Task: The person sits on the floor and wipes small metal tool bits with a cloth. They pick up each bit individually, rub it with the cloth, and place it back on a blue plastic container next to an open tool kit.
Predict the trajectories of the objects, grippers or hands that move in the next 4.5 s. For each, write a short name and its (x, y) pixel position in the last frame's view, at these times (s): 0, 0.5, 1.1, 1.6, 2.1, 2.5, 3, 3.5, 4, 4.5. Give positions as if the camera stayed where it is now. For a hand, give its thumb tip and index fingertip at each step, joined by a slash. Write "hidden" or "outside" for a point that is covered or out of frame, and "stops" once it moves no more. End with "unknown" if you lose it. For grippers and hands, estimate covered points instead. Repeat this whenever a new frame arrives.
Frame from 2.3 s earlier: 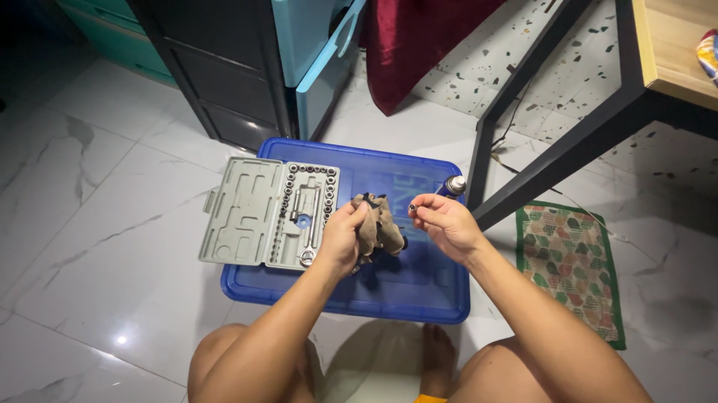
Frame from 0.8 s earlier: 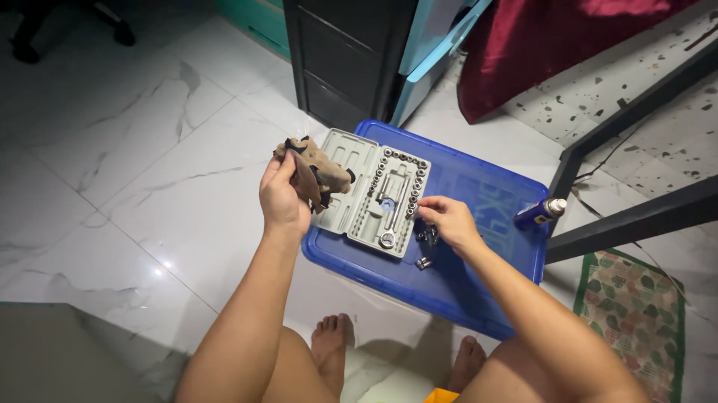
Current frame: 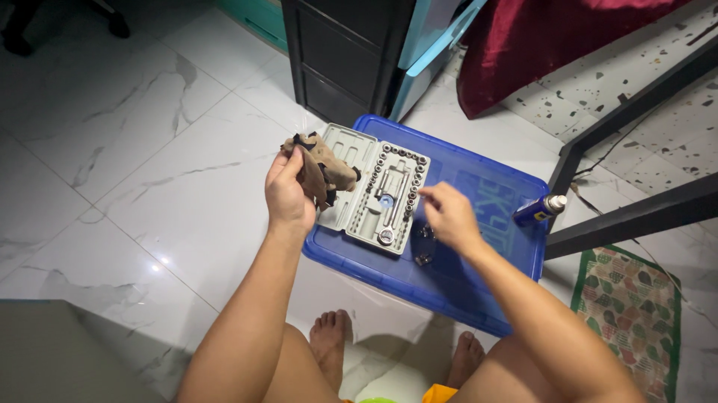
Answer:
stained tan cloth: (322, 169) (345, 165) (388, 168) (383, 167) (377, 168) (381, 174) (443, 198) (495, 246) (483, 244) (472, 221)
small metal socket: hidden (433, 204) (433, 204) (433, 204) (433, 204) (435, 197) (493, 217) (524, 234) (506, 230) (497, 218)
left hand: (294, 148)/(306, 142) (319, 144)/(331, 138) (367, 145)/(377, 141) (362, 144)/(373, 141) (356, 145)/(365, 141) (358, 144)/(373, 143) (441, 185)/(438, 175) (491, 236)/(499, 230) (485, 231)/(490, 230) (467, 214)/(476, 213)
right hand: (427, 201)/(421, 191) (466, 201)/(464, 195) (460, 237)/(460, 232) (433, 234)/(433, 224) (447, 204)/(447, 197) (437, 198)/(438, 194) (496, 222)/(494, 210) (520, 247)/(522, 235) (499, 240)/(502, 226) (498, 223)/(500, 215)

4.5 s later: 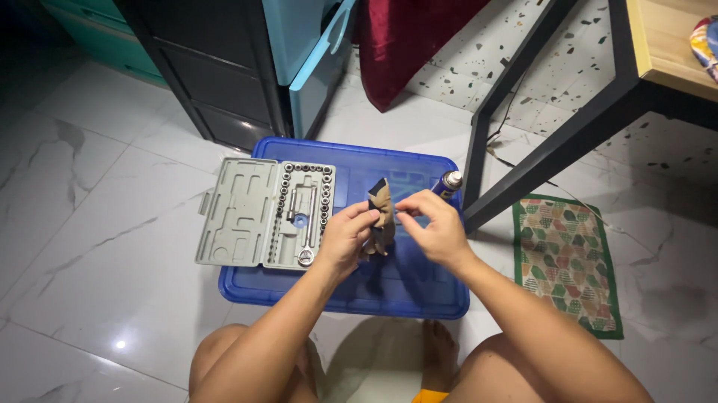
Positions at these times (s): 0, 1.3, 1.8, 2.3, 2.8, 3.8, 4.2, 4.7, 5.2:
stained tan cloth: (380, 218) (398, 223) (390, 235) (424, 241) (468, 263) (426, 248) (411, 238) (403, 232) (404, 230)
small metal socket: (395, 212) (406, 209) (386, 214) (414, 217) (443, 230) (417, 220) (399, 211) (399, 208) (393, 205)
left hand: (374, 213)/(383, 210) (379, 211)/(389, 209) (384, 220)/(388, 212) (407, 215)/(410, 210) (432, 223)/(438, 223) (414, 228)/(414, 222) (393, 209)/(395, 212) (391, 209)/(390, 209) (384, 205)/(397, 209)
right hand: (401, 215)/(400, 206) (411, 212)/(413, 204) (397, 222)/(390, 209) (420, 223)/(418, 216) (449, 233)/(446, 229) (419, 223)/(419, 220) (404, 217)/(405, 210) (406, 211)/(402, 206) (405, 214)/(400, 203)

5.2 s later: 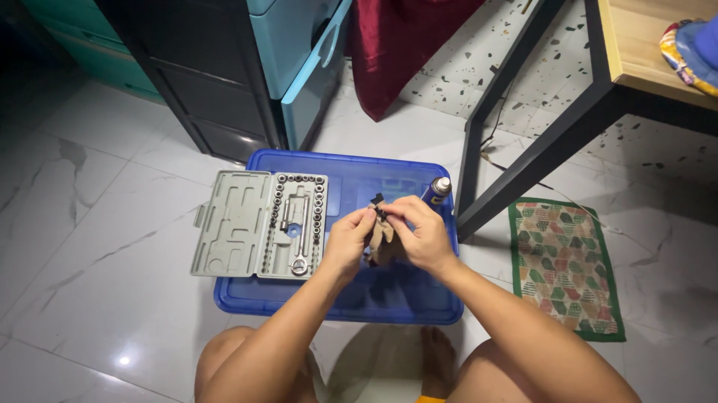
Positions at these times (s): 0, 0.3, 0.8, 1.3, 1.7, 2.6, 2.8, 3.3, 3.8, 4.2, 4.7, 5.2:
stained tan cloth: (381, 233) (377, 234) (376, 236) (371, 236) (394, 275) (375, 274) stops
small metal socket: (378, 209) (381, 211) (374, 213) (375, 212) (392, 210) (325, 219) (303, 219) (267, 217) (262, 229) (262, 229) hidden hidden
left hand: (372, 210)/(385, 214) (377, 217)/(382, 210) (372, 214)/(377, 212) (367, 214)/(366, 218) (388, 235)/(393, 240) (234, 212)/(243, 194) (217, 213)/(228, 202) (199, 218)/(204, 207) (199, 216)/(206, 206) (220, 205)/(227, 200) (279, 193)/(282, 189) (290, 192)/(294, 188)
right hand: (390, 218)/(384, 208) (388, 219)/(388, 210) (382, 221)/(380, 211) (381, 219)/(379, 213) (400, 214)/(396, 208) (333, 220)/(331, 216) (310, 220)/(310, 214) (274, 222)/(273, 214) (287, 210)/(281, 204) (360, 199)/(362, 196) (368, 222)/(369, 221) (362, 235)/(361, 230)

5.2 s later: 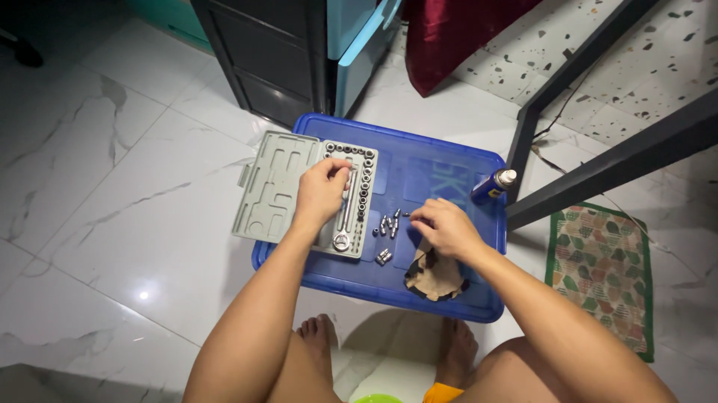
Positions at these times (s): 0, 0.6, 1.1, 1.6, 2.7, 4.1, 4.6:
stained tan cloth: (435, 272) (435, 272) (435, 272) (435, 272) (445, 271) (447, 248) (453, 239)
small metal socket: (397, 213) (397, 213) (397, 213) (400, 201) (425, 220) (440, 236) hidden
left hand: (346, 169)/(350, 166) (338, 172)/(342, 168) (339, 173)/(342, 169) (350, 182)/(351, 178) (419, 219)/(424, 215) (434, 235)/(438, 232) (430, 231)/(434, 239)
right hand: (414, 225)/(414, 220) (420, 213)/(421, 210) (409, 217)/(404, 209) (404, 207)/(403, 203) (460, 272)/(470, 275) (464, 239)/(456, 230) (456, 248)/(460, 243)

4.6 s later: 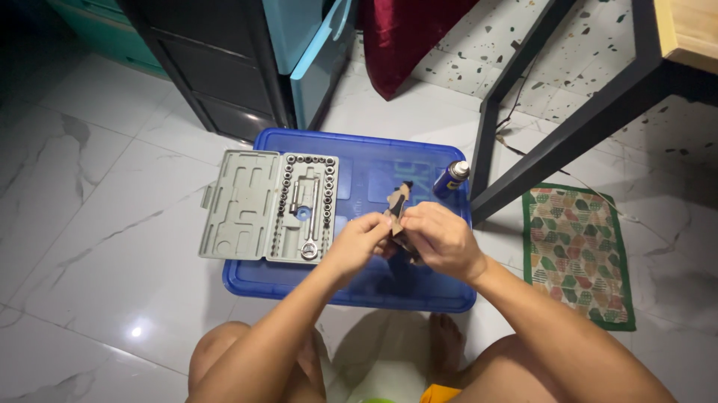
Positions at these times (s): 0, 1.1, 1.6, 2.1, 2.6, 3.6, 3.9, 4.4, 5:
stained tan cloth: (402, 221) (400, 257) (392, 245) (392, 232) (383, 235) (427, 233) (446, 283) (471, 240) (469, 232)
left hand: (387, 218)/(393, 225) (396, 224)/(400, 224) (386, 227)/(385, 228) (383, 223)/(383, 218) (381, 229)/(383, 227) (414, 227)/(421, 239) (449, 236)/(444, 236) (461, 228)/(464, 237) (459, 223)/(466, 240)
right hand: (406, 229)/(407, 223) (409, 230)/(409, 225) (399, 236)/(398, 232) (401, 225)/(402, 221) (397, 236)/(390, 225) (434, 240)/(431, 231) (453, 238)/(447, 234) (491, 241)/(488, 232) (494, 246)/(494, 239)

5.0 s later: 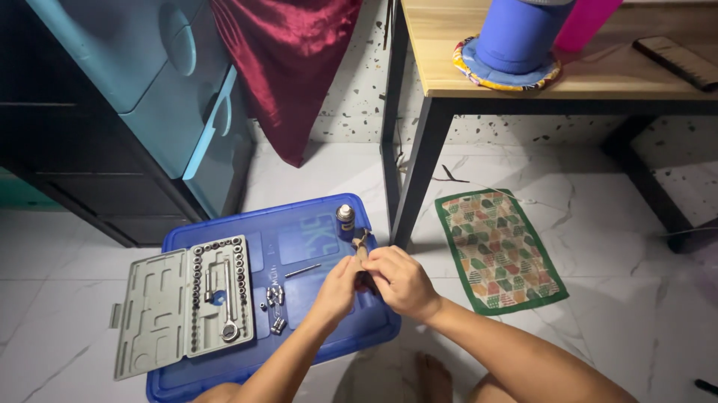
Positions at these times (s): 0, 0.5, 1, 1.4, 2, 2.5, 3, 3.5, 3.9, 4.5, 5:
stained tan cloth: (362, 264) (367, 274) (366, 280) (370, 286) (359, 292) (372, 287) (356, 255) (332, 275) (318, 285) (165, 302) (92, 322)
small metal socket: hidden hidden (364, 262) (365, 260) (364, 259) (359, 255) (355, 251) (325, 254) (303, 256) (274, 258) (244, 292)
left hand: (355, 258)/(367, 271) (357, 260)/(354, 263) (359, 261)/(358, 261) (361, 261)/(349, 240) (358, 267)/(368, 258) (365, 266)/(366, 253) (346, 257)/(349, 248) (320, 262)/(322, 265) (305, 268)/(308, 263) (132, 289)/(145, 276) (39, 318)/(54, 299)
right hand: (372, 270)/(368, 264) (371, 265)/(370, 261) (371, 265)/(367, 261) (370, 265)/(364, 262) (369, 262)/(366, 255) (366, 256)/(366, 256) (363, 250)/(364, 248) (335, 265)/(336, 257) (318, 273)/(315, 264) (270, 247)/(273, 253) (246, 290)/(247, 284)

